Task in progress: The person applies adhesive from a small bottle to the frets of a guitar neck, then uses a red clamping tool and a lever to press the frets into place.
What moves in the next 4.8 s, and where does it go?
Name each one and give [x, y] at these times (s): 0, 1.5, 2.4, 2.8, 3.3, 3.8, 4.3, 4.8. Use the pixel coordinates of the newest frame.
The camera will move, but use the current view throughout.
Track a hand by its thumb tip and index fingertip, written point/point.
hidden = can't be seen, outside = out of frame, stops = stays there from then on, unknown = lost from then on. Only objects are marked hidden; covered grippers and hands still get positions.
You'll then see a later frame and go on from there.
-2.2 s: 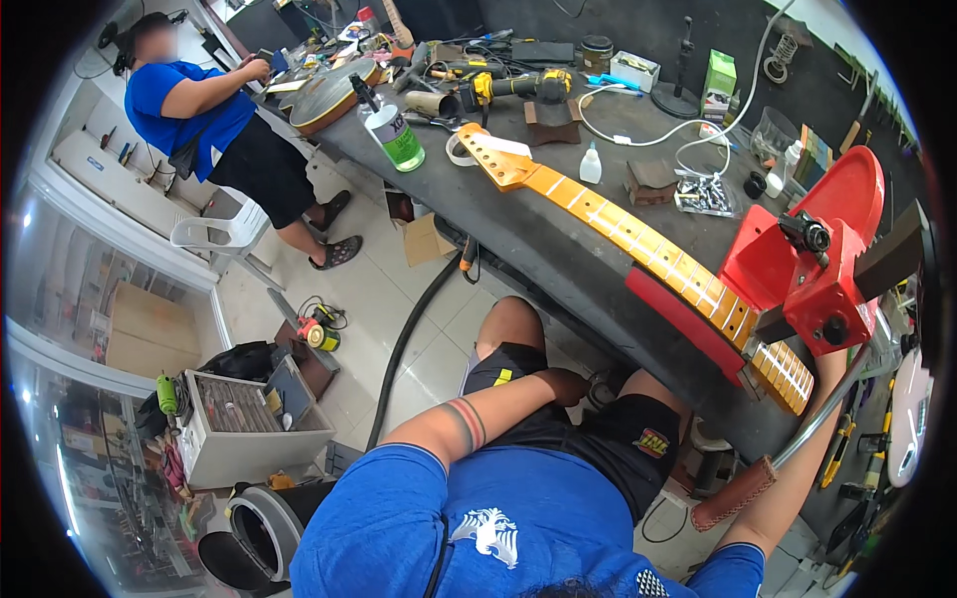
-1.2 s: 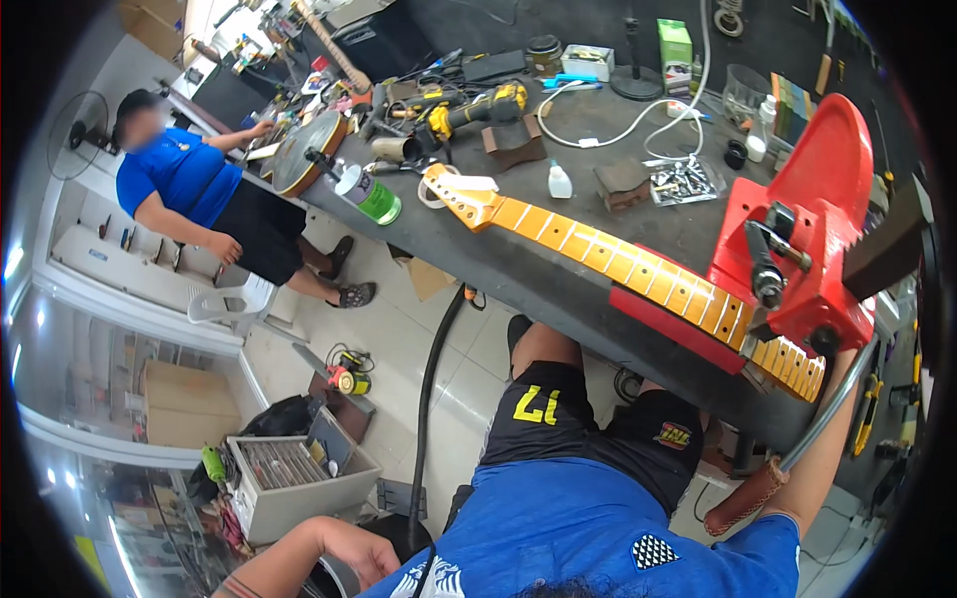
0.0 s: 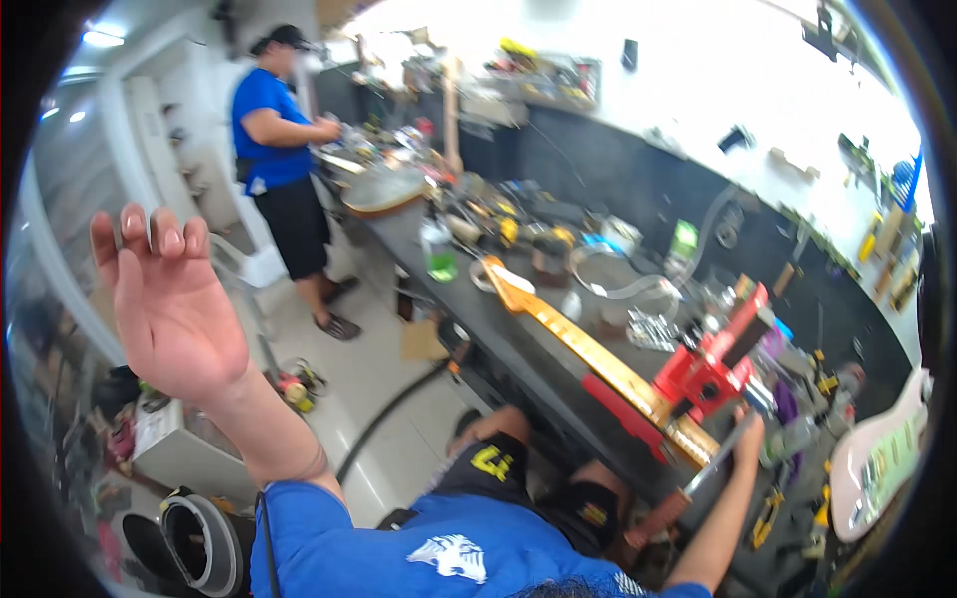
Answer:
left hand: [131, 269]/[116, 220] [486, 470]/[497, 467] stops
right hand: [739, 414]/[741, 413] [746, 411]/[749, 413] [756, 414]/[759, 408] [737, 418]/[741, 416] [744, 421]/[746, 420] [747, 418]/[749, 418] [737, 417]/[741, 413] [741, 416]/[744, 408]

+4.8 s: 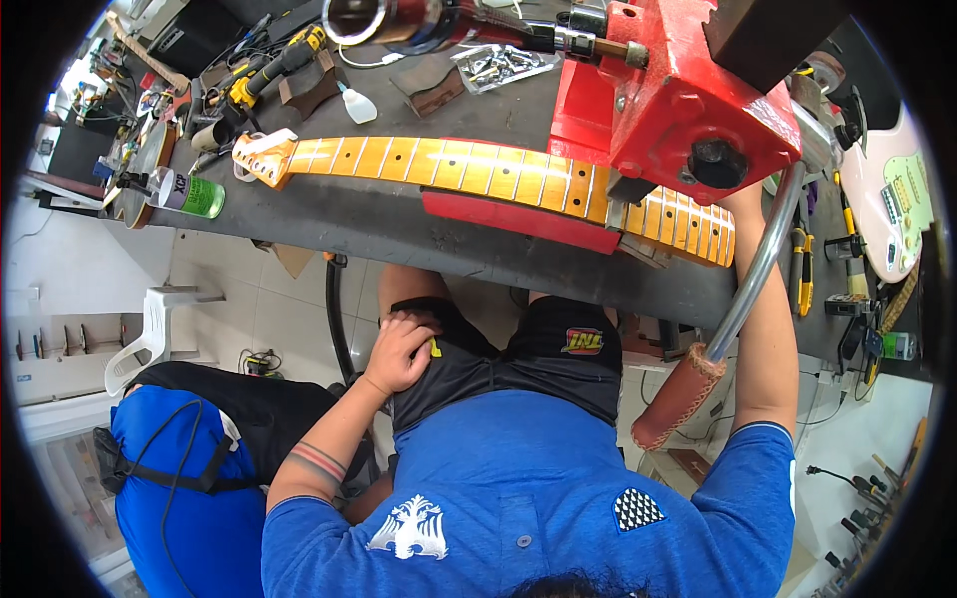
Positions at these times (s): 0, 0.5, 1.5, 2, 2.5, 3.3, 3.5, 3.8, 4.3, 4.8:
left hand: [428, 347]/[437, 334] [432, 345]/[440, 333] [432, 343]/[438, 332] [433, 342]/[439, 331] [438, 342]/[442, 331] [434, 341]/[451, 322] [432, 342]/[449, 324] [405, 332]/[412, 318] [355, 210]/[347, 166] [352, 209]/[345, 166]
right hand: [711, 126]/[707, 112] [707, 151]/[713, 120] [703, 143]/[711, 117] [709, 138]/[716, 118] [716, 141]/[717, 126] [742, 161]/[742, 163] [741, 162]/[740, 160] [739, 161]/[738, 161] [728, 155]/[726, 153] [723, 151]/[722, 149]

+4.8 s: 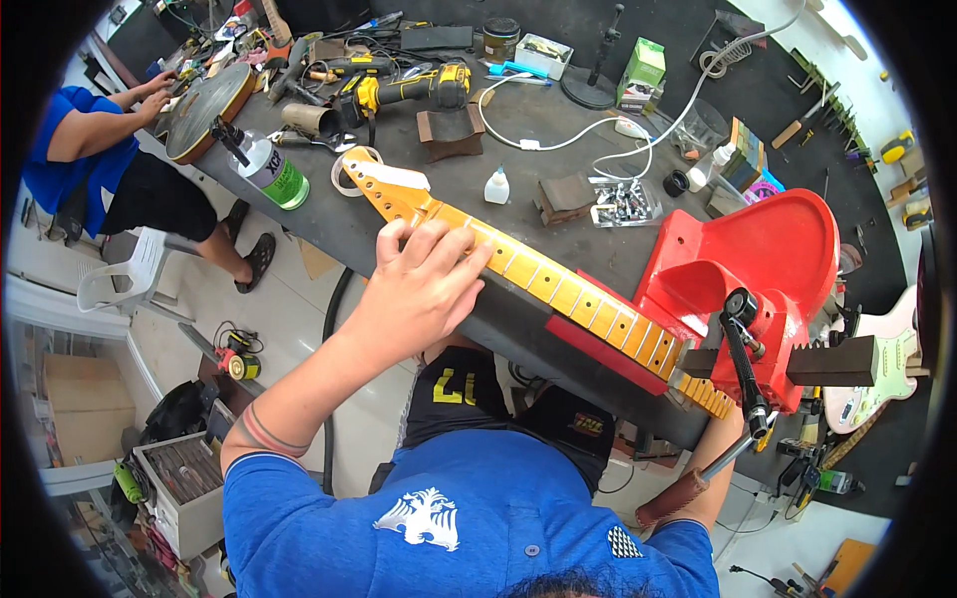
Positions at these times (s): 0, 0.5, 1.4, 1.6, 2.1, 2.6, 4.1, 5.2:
steel press lever with leather grip: [703, 475] [703, 475] [703, 475] [703, 475] [703, 475] [703, 475] [713, 458] [713, 455]
black ratchet wrench: [743, 363] [743, 363] [743, 363] [743, 363] [763, 339] [741, 378] [724, 417] [773, 338]
left hand: [471, 287]/[486, 251] [468, 287]/[481, 251] [480, 270]/[477, 247] [496, 279]/[490, 264] [706, 485]/[737, 386] [739, 469]/[739, 381] [734, 498]/[724, 392] [744, 473]/[710, 407]
right hand: [742, 312]/[740, 308] [741, 312]/[741, 308] [736, 318]/[737, 313] [729, 307]/[731, 302] [742, 301]/[742, 294] [743, 426]/[716, 425] [673, 453]/[683, 452] [669, 454]/[680, 453]

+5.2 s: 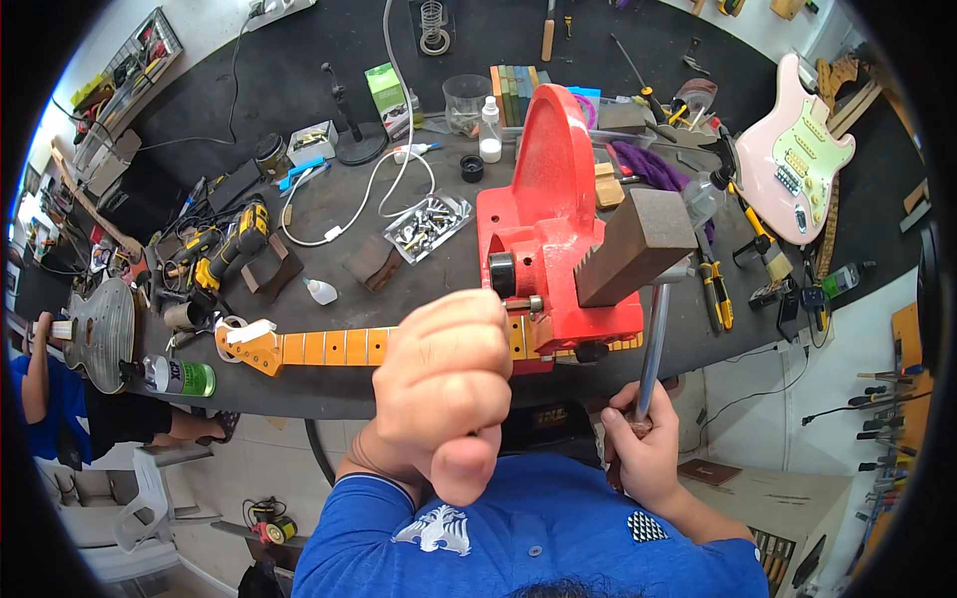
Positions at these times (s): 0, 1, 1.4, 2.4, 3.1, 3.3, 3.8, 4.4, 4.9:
maple guitar neck: [366, 347] [366, 347] [366, 347] [366, 347] [375, 364] [405, 364] [432, 355] [451, 354] [449, 354]
steel press lever with leather grip: [646, 389] [644, 389] [644, 391] [662, 385] [641, 384] [655, 389] [666, 216] [667, 266] [667, 266]
black ratchet wrench: [496, 305] [467, 398] [461, 431] [518, 262] [468, 312] stops
left hand: [478, 488]/[488, 406] [471, 444]/[491, 384] [460, 482]/[490, 398] [492, 181]/[493, 224] [449, 366]/[501, 324] [446, 366]/[509, 328] [443, 367]/[507, 327] [438, 378]/[492, 331] [440, 380]/[476, 326]
right hand: [604, 412]/[616, 404] [603, 413]/[616, 405] [604, 414]/[616, 406] [634, 388]/[641, 372] [617, 404]/[664, 341] [648, 425]/[656, 382] [647, 81]/[631, 87] [567, 342]/[578, 308] [566, 353]/[576, 307]

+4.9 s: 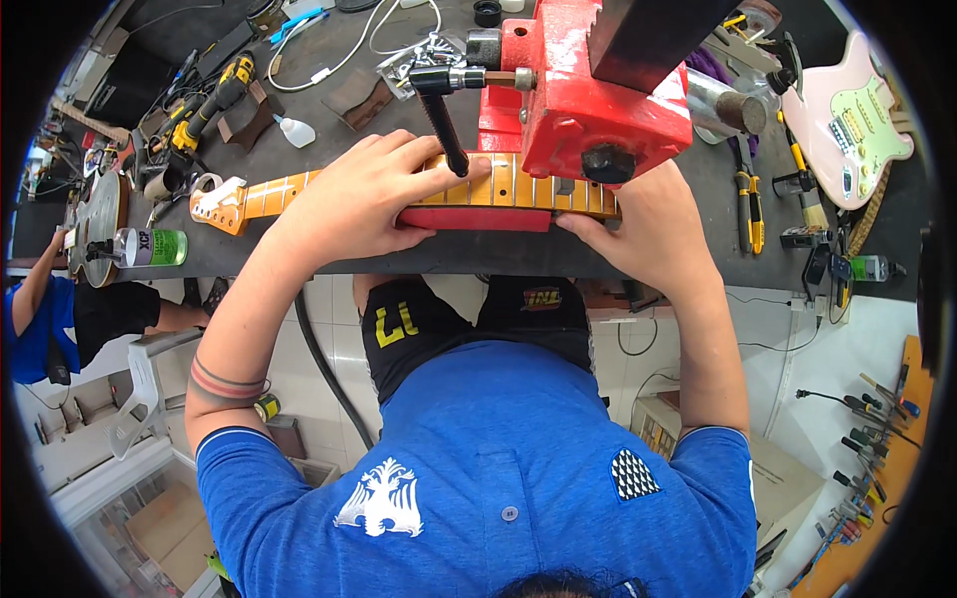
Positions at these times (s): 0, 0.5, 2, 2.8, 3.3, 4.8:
maple guitar neck: [419, 182] [413, 181] [372, 182] [360, 175] [378, 180] [407, 173]
small white glue bottle: [296, 132] [296, 132] [296, 132] [296, 132] [260, 123] [481, 215]
left hand: [417, 230]/[467, 168] [405, 220]/[475, 170] [167, 250]/[135, 262] [253, 142]/[243, 111] [278, 130]/[268, 116] [499, 225]/[472, 207]

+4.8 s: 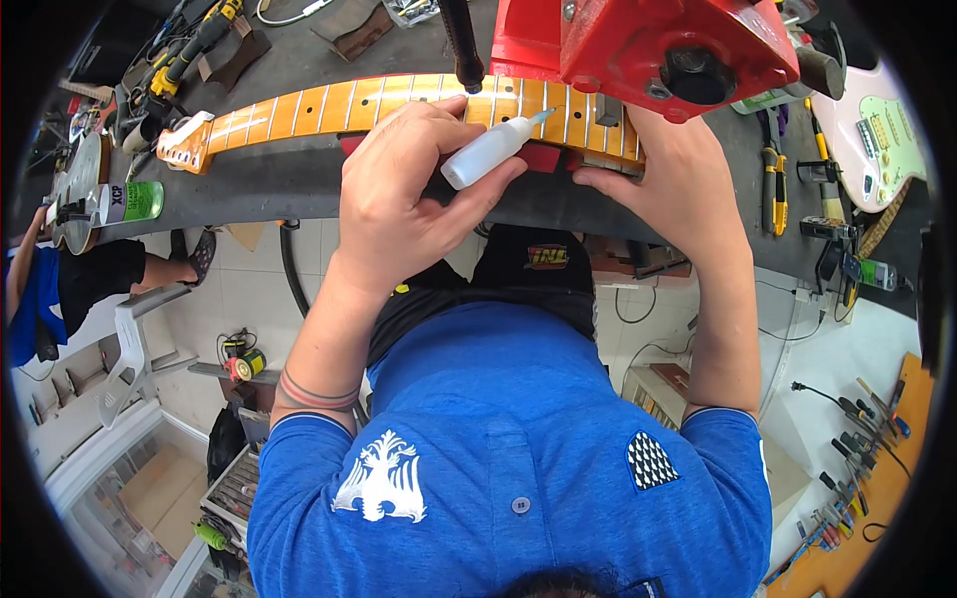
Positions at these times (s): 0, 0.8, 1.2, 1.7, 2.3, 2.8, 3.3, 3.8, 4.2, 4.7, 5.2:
small white glue bottle: [490, 151] [495, 153] [495, 154] [497, 156] [497, 156] [497, 157] [498, 159] [497, 164] [496, 166] [497, 167] [399, 195]
left hand: [511, 165]/[481, 139] [514, 163]/[486, 140] [515, 162]/[487, 140] [512, 162]/[488, 142] [513, 164]/[488, 142] [514, 165]/[489, 144] [517, 167]/[489, 147] [514, 174]/[490, 151] [512, 178]/[488, 152] [512, 177]/[488, 153] [422, 203]/[369, 157]

